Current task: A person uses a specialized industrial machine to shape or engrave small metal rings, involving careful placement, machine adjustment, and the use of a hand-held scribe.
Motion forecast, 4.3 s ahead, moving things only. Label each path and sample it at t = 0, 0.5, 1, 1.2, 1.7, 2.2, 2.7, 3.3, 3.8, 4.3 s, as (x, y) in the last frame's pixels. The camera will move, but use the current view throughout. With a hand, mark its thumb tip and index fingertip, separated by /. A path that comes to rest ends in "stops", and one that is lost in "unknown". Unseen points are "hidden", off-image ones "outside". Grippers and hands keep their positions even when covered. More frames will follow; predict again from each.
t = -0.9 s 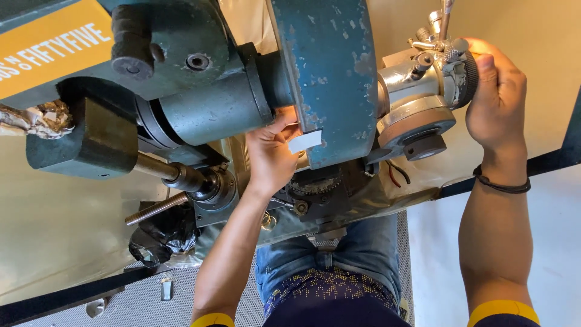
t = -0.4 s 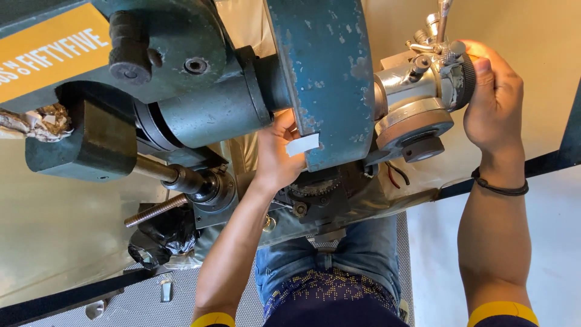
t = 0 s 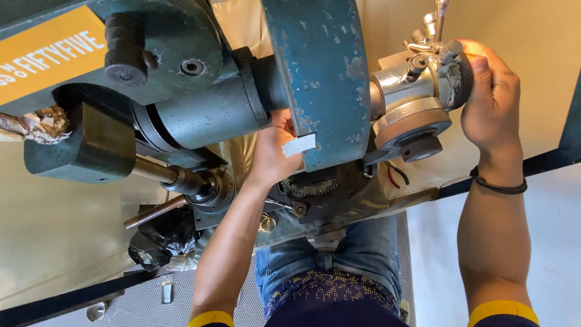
left hand: (317, 142)/(306, 129) (294, 137)/(298, 100) (317, 146)/(300, 111) (308, 133)/(305, 131) (278, 110)/(310, 99) (320, 143)/(313, 105) (300, 142)/(312, 117) (298, 143)/(310, 124) (297, 141)/(303, 144) (304, 145)/(297, 134)
right hand: (481, 55)/(451, 49) (477, 54)/(450, 47) (467, 31)/(443, 37) (473, 44)/(444, 55) (476, 47)/(443, 57) (476, 47)/(445, 59) (478, 46)/(443, 57) (478, 47)/(449, 64) (479, 48)/(445, 60) (480, 48)/(444, 58)

